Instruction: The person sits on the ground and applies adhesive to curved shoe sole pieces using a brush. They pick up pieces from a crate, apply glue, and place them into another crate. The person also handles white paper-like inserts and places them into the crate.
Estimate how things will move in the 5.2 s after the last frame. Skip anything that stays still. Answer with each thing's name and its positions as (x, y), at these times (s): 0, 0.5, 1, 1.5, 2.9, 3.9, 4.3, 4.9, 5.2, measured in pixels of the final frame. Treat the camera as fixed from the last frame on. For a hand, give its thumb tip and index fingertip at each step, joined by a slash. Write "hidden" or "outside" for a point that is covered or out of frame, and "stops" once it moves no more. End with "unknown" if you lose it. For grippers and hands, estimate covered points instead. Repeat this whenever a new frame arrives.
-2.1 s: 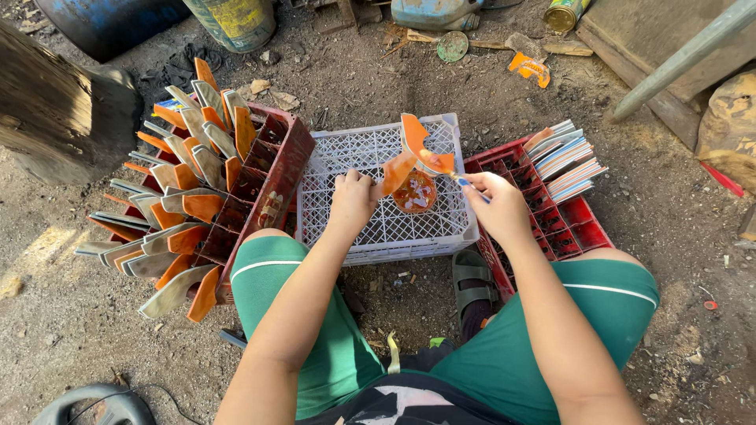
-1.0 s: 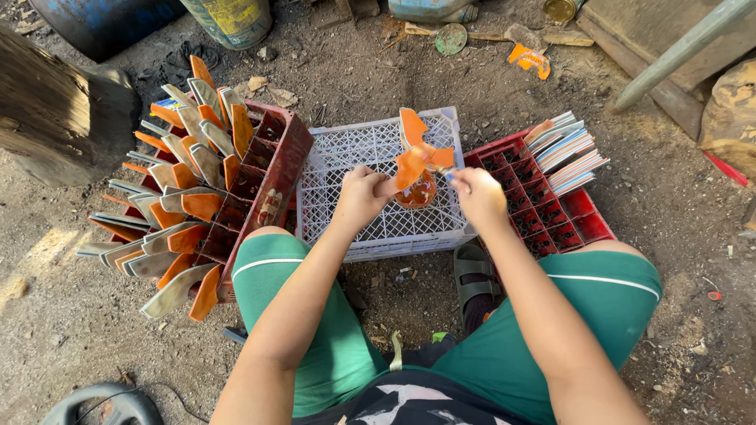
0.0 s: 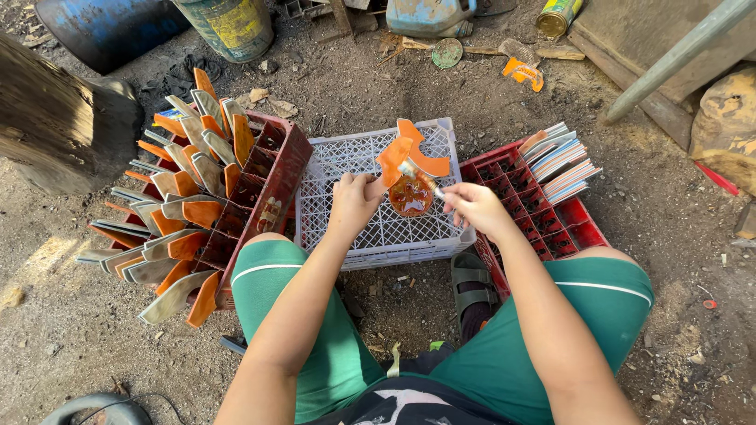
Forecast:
blue and white glue brush: (435, 190) (440, 198) (419, 202) (415, 208) (451, 175) (456, 167) (438, 182) stops
curved orange sole piece: (395, 161) (399, 166) (400, 165) (393, 162) (381, 143) (406, 169) (391, 170) (387, 164) (377, 168)
left hand: (379, 199)/(372, 179) (383, 202)/(373, 173) (380, 200)/(365, 169) (373, 196)/(359, 162) (376, 185)/(373, 170) (384, 194)/(393, 187) (376, 190)/(384, 179) (375, 186)/(388, 182) (393, 193)/(396, 182)
right hand: (451, 198)/(443, 194) (452, 199)/(445, 197) (428, 209)/(425, 200) (427, 212)/(426, 206) (457, 182)/(446, 188) (456, 175)/(459, 177) (436, 188)/(442, 185) (444, 183)/(448, 187) (433, 192)/(428, 202)

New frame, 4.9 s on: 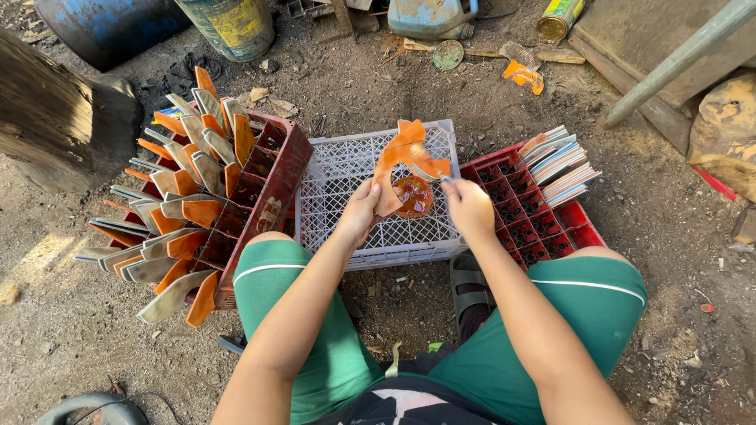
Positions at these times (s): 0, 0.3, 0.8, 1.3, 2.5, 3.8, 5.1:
blue and white glue brush: (444, 178) (441, 176) (458, 168) (451, 171) (429, 208) (437, 198) (438, 188)
curved orange sole piece: (389, 162) (379, 166) (415, 192) (420, 205) (401, 182) (393, 188) (407, 193)
left hand: (377, 183)/(389, 180) (394, 191)/(397, 180) (384, 206)/(400, 169) (385, 217)/(394, 199) (377, 216)/(377, 198) (365, 217)/(370, 200) (373, 212)/(382, 198)
right hand: (446, 182)/(449, 185) (434, 190)/(429, 200) (452, 185)/(452, 185) (445, 187)/(446, 192) (436, 214)/(433, 208) (443, 206)/(440, 198) (441, 195)/(440, 189)

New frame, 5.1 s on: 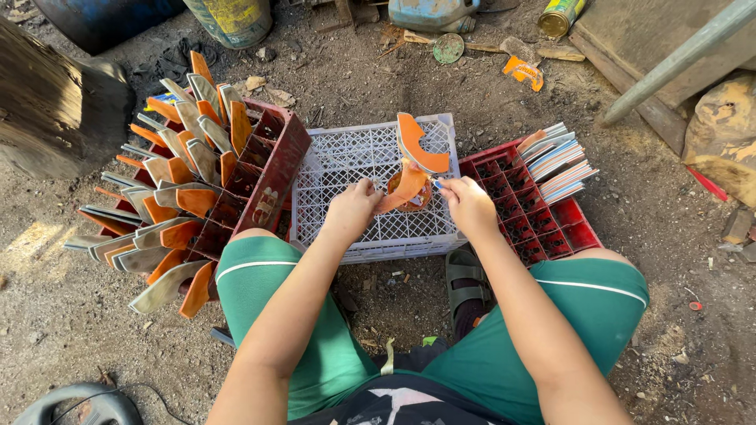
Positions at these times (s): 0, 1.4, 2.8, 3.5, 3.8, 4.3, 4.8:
blue and white glue brush: (437, 184) (460, 181) (434, 182) (442, 178) (423, 193) (415, 200) (437, 199)
curved orange sole piece: (405, 189) (399, 189) (370, 197) (370, 187) (382, 196) (383, 198) (382, 188)
left hand: (371, 208)/(380, 194) (365, 206)/(372, 197) (364, 201)/(381, 198) (358, 194)/(379, 187) (371, 196)/(391, 196) stops
right hand: (439, 192)/(439, 185) (462, 190)/(460, 181) (442, 184)/(445, 183) (454, 190)/(452, 185) (430, 200)/(428, 188) (435, 203)/(424, 191) (444, 199)/(440, 189)

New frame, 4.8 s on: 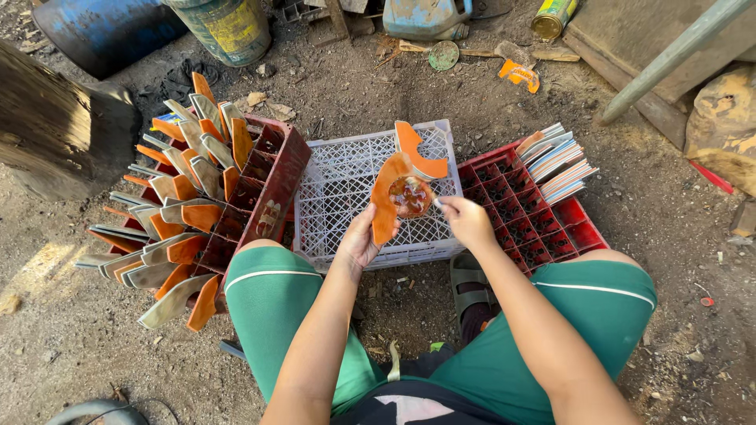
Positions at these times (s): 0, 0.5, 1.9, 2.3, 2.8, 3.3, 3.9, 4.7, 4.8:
blue and white glue brush: (437, 202) (444, 189) (440, 199) (426, 194) (446, 190) (444, 177) (436, 197) (423, 202) (421, 202)
curved orange sole piece: (383, 194) (382, 192) (381, 195) (376, 192) (374, 193) (386, 197) (364, 190) (320, 187) (314, 183)
left hand: (370, 202)/(390, 203) (372, 203)/(389, 201) (370, 205)/(388, 204) (366, 203)/(384, 198) (363, 205)/(383, 197) (372, 209)/(391, 204) (353, 203)/(374, 194) (321, 203)/(337, 184) (315, 195)/(329, 180)
right hand: (444, 202)/(440, 192) (448, 200)/(444, 188) (441, 203)/(438, 196) (434, 201)/(433, 191) (450, 195)/(447, 185) (451, 186)/(448, 177) (446, 201)/(442, 192) (422, 205)/(431, 195) (418, 205)/(425, 189)

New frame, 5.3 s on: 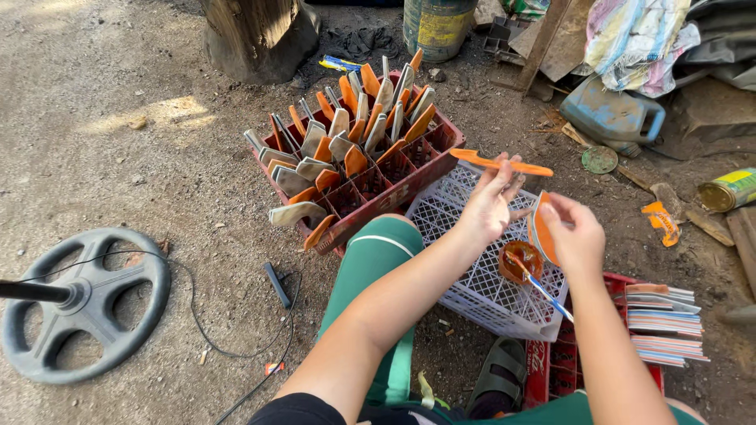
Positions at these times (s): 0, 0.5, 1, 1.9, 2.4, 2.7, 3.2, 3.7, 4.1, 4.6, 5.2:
curved orange sole piece: (501, 164) (487, 102) (470, 95) (453, 110) (452, 113) (451, 111) (448, 114) (447, 114) (444, 114) (443, 119) (444, 123)
left hand: (504, 164)/(504, 155) (490, 88)/(500, 93) (471, 77)/(476, 83) (473, 86)/(474, 117) (403, 114)/(404, 115) (405, 125)/(404, 125) (416, 108)/(419, 106) (420, 103)/(421, 104) (422, 116)/(421, 115) (424, 108)/(426, 110) (422, 118)/(425, 118)
right hand: (544, 208)/(554, 196) (524, 73)/(527, 85) (500, 66)/(503, 76) (471, 74)/(478, 84) (463, 79)/(474, 89) (464, 78)/(474, 90) (460, 81)/(469, 91) (460, 82)/(467, 92) (452, 86)/(460, 91) (453, 93)/(459, 96) (522, 138)/(526, 142)

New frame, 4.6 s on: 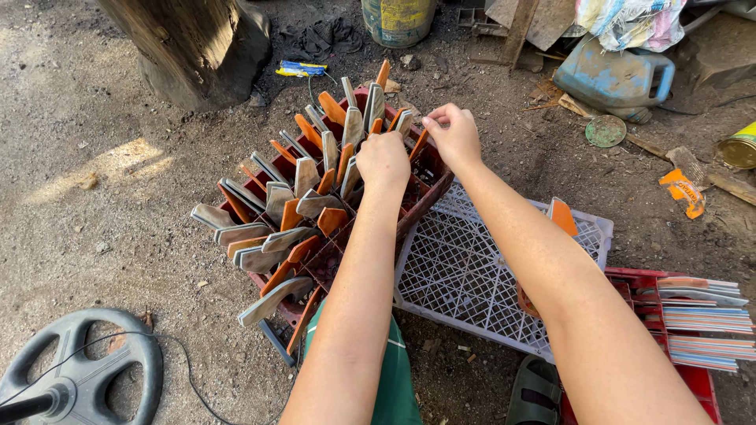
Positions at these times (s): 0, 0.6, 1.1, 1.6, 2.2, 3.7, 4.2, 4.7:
stack of curved white inserts and orange pieces: (562, 218) (562, 218) (562, 218) (562, 218) (583, 276) (500, 314) (583, 243) (571, 251)
left hand: (394, 147)/(397, 147) (394, 159)/(397, 157) (411, 183)/(403, 150) (444, 245)/(439, 197) (533, 368)/(536, 322) (475, 277)/(472, 270) (505, 289)/(495, 268) (514, 288)/(503, 267)
right hand: (427, 120)/(435, 120) (521, 170)/(525, 171) (662, 322)/(652, 317) (675, 377)/(662, 366) (589, 303)/(599, 291) (520, 317)/(499, 305) (574, 269)/(588, 257) (573, 265)/(583, 257)

